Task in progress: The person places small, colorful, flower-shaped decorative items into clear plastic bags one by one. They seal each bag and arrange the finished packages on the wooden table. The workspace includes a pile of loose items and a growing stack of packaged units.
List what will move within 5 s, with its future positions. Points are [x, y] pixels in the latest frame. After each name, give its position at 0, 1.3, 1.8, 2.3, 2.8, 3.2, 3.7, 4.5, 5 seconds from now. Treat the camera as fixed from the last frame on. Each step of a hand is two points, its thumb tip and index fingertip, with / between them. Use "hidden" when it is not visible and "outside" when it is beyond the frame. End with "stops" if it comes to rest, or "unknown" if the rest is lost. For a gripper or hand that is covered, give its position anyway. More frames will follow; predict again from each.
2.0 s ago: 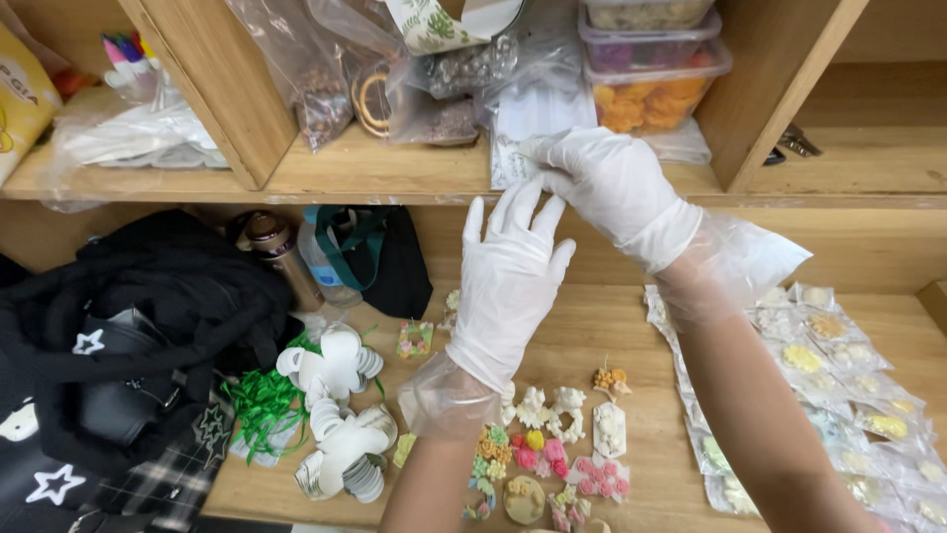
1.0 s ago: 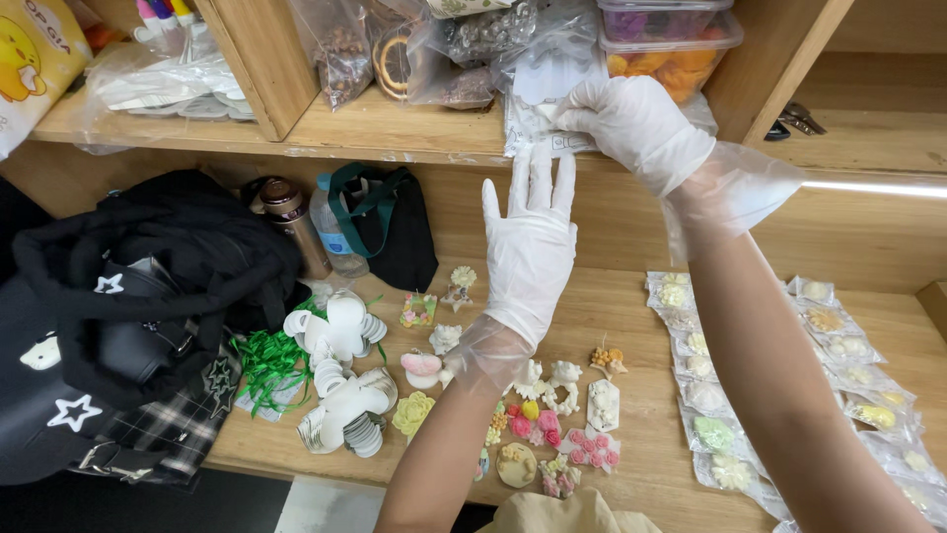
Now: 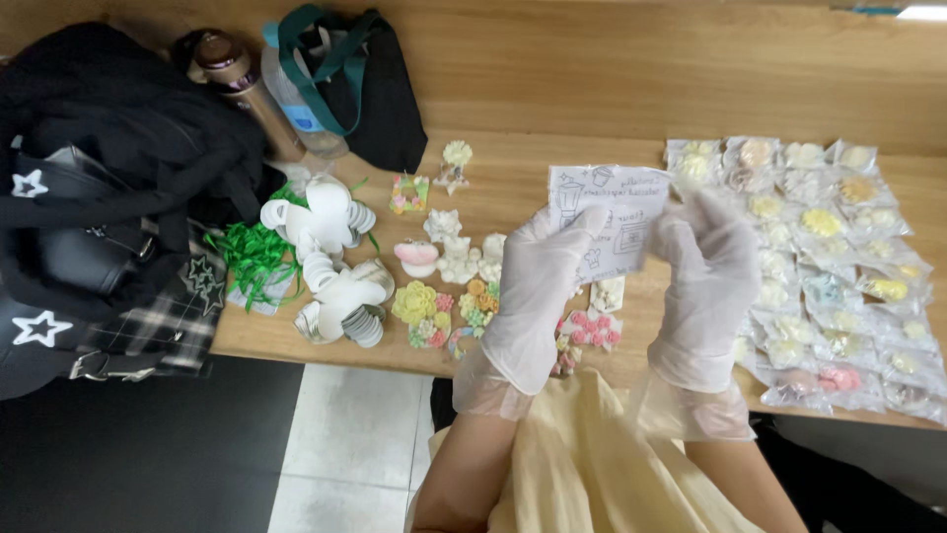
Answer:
clear printed plastic bag: [607, 219] [590, 344] [578, 339] [567, 300] [596, 301] [602, 275] [596, 277] [484, 286] [429, 282]
left hand: [599, 215]/[603, 192] [595, 323]/[609, 316] [563, 326]/[575, 301] [541, 311]/[532, 264] [569, 275]/[561, 274] [606, 286]/[610, 287] [629, 314]/[615, 306] [459, 293]/[461, 289] [406, 292]/[406, 291]
right hand: [676, 213]/[683, 193] [601, 289]/[601, 291] [614, 282]/[612, 286] [595, 293]/[603, 250] [624, 281]/[634, 259] [615, 276]/[611, 278] [616, 276]/[616, 247] [552, 282]/[539, 269] [460, 194]/[456, 141]

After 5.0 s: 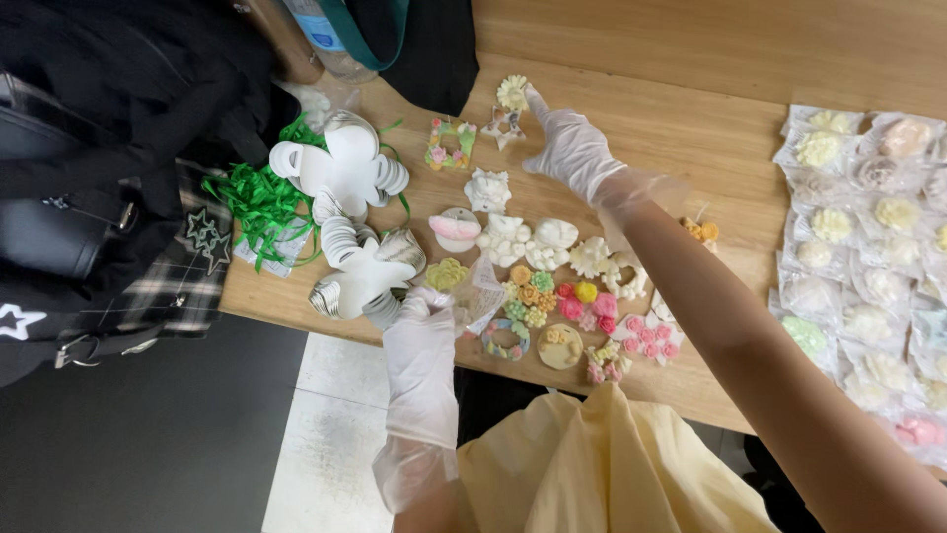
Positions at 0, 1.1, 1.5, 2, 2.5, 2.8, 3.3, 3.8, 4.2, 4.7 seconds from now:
clear printed plastic bag: [479, 293] [454, 318] [510, 322] [594, 284] [626, 288] [643, 286] [661, 306] [664, 302] [637, 288] [683, 297]
white star-shaped ornament: [503, 127] [564, 120] [638, 183] [678, 244] [637, 253] [636, 254] [642, 244] [650, 245] [656, 247] [662, 248]
left hand: [450, 303]/[451, 301] [422, 324]/[422, 324] [471, 319]/[476, 315] [556, 261]/[553, 264] [606, 297]/[596, 274] [620, 303]/[610, 263] [638, 305]/[637, 276] [648, 297]/[642, 290] [626, 275]/[617, 266] [722, 353]/[664, 253]
right hand: [526, 166]/[533, 92] [556, 135]/[566, 108] [655, 252]/[669, 147] [727, 345]/[720, 250] [644, 327]/[677, 260] [650, 338]/[678, 262] [684, 301]/[699, 252] [659, 305]/[665, 297] [735, 288]/[737, 263] [695, 288]/[680, 283]

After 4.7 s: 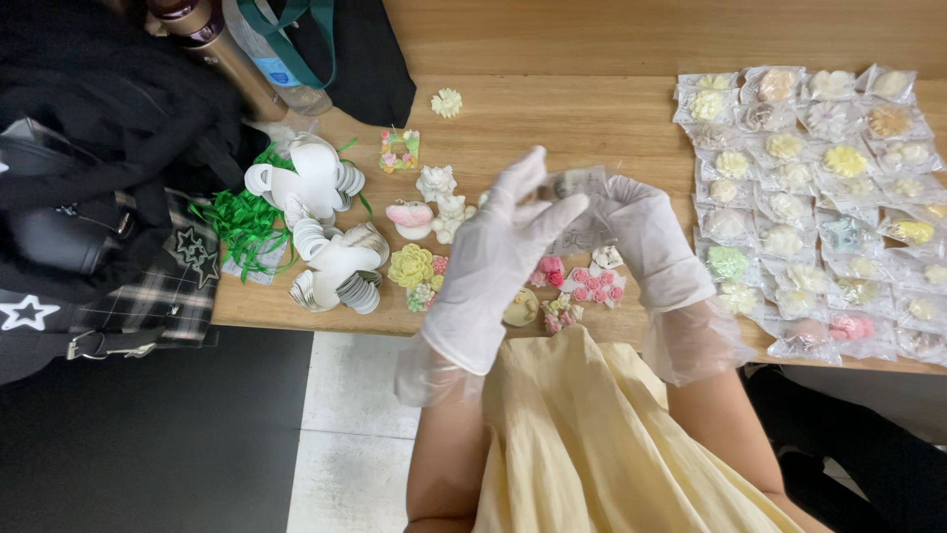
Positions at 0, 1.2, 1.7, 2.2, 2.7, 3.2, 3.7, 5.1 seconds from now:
clear printed plastic bag: [580, 210] [585, 216] [601, 228] [696, 251] [748, 283] [772, 279] [764, 359] [727, 331]
white star-shaped ornament: [580, 195] [577, 234] [612, 261] [644, 285] [664, 308] [690, 311] [726, 382] hidden
left hand: [574, 207]/[530, 152] [557, 205]/[557, 196] [591, 269]/[540, 154] [656, 291]/[634, 189] [669, 324]/[680, 227] [702, 329]/[662, 249] [655, 331]/[626, 287] [454, 306]/[440, 284]
right hand: [585, 198]/[577, 200] [612, 201]/[611, 159] [598, 251]/[596, 247] [674, 251]/[666, 252] [685, 292]/[676, 287] [727, 325]/[698, 307] [743, 377]/[736, 375] [711, 360]/[709, 351]

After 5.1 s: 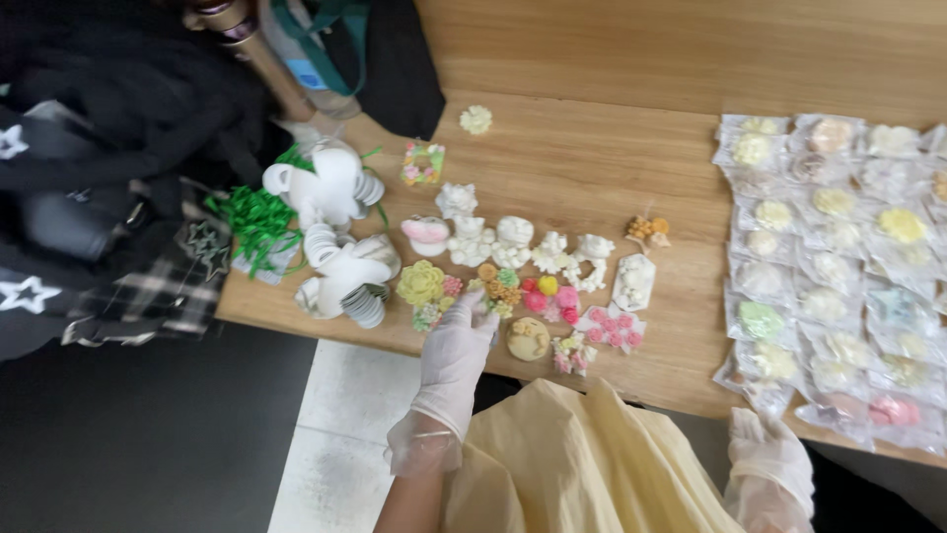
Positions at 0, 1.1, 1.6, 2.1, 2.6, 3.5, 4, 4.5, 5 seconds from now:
clear printed plastic bag: hidden outside outside outside [733, 244] [677, 246] [648, 245] [658, 219] [682, 217]
left hand: [495, 319]/[483, 295] outside outside outside [727, 198]/[725, 150] [671, 230]/[688, 213] [644, 267]/[612, 155] [639, 223]/[633, 219] [684, 259]/[670, 221]
right hand: [755, 414]/[754, 404] outside outside outside [771, 148]/[757, 136] [745, 214]/[725, 228] [685, 240]/[689, 237] [679, 240]/[669, 232] [686, 252]/[691, 219]

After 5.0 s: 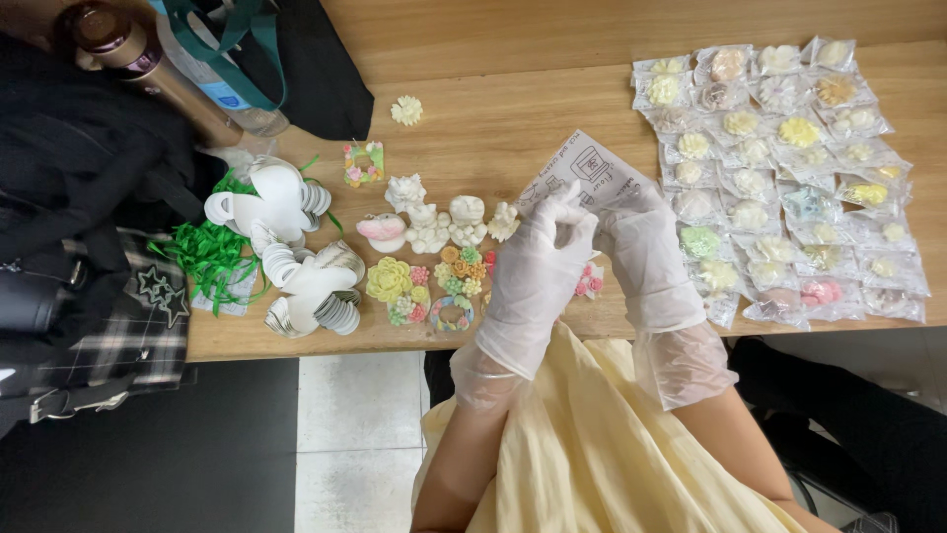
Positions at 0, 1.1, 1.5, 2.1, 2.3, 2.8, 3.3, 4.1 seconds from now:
clear printed plastic bag: [586, 181] [507, 212] [412, 220] [360, 213] [364, 211] [366, 216] [419, 222] [488, 246]
pale yellow flower ornament: [407, 110] [407, 110] [407, 110] [393, 94] [395, 98] [421, 96] [453, 158] [499, 255]
left hand: [595, 219]/[575, 187] [501, 217]/[492, 216] [409, 216]/[420, 222] [364, 221]/[370, 220] [362, 223]/[370, 223] [359, 216]/[374, 221] [410, 211]/[421, 222] [471, 244]/[461, 229]
right hand: [598, 211]/[596, 179] [541, 231]/[530, 224] [490, 151]/[483, 154] [396, 118]/[391, 70] [406, 126]/[390, 80] [420, 113]/[422, 68] [480, 190]/[461, 145] [508, 279]/[509, 231]

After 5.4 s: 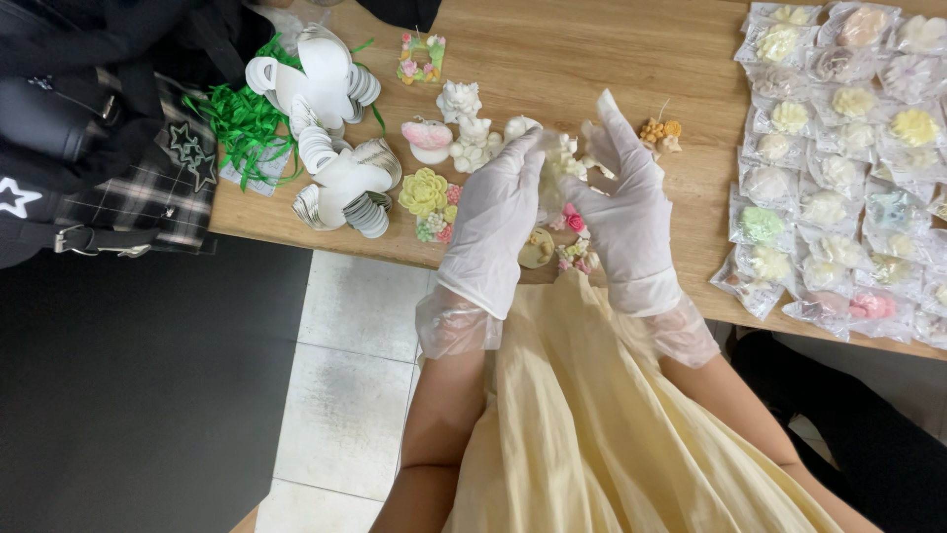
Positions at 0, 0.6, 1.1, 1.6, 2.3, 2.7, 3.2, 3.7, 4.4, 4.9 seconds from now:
clear printed plastic bag: [553, 175] [565, 154] [584, 153] [605, 173] [621, 165] [633, 181] [679, 239] [746, 165] [704, 22] [723, 27]
pale yellow flower ornament: [559, 178] [569, 166] [574, 158] [589, 187] [624, 183] [655, 195] [712, 240] [789, 173] [731, 26] [754, 22]
left hand: [539, 157]/[537, 134] [558, 153]/[557, 129] [624, 191]/[616, 145] [595, 173]/[581, 136] [620, 175]/[614, 148] [627, 172]/[604, 122] [679, 184]/[675, 188] [746, 169]/[744, 154] [715, 18]/[710, 11] [739, 20]/[730, 15]
right hand: [562, 185]/[595, 111] [572, 171]/[601, 141] [611, 142]/[616, 145] [652, 168]/[645, 143] [651, 175]/[693, 120] [689, 185]/[673, 184] [715, 204]/[703, 209] [772, 190]/[757, 185] [825, 225]/[805, 214] [817, 223]/[796, 213]

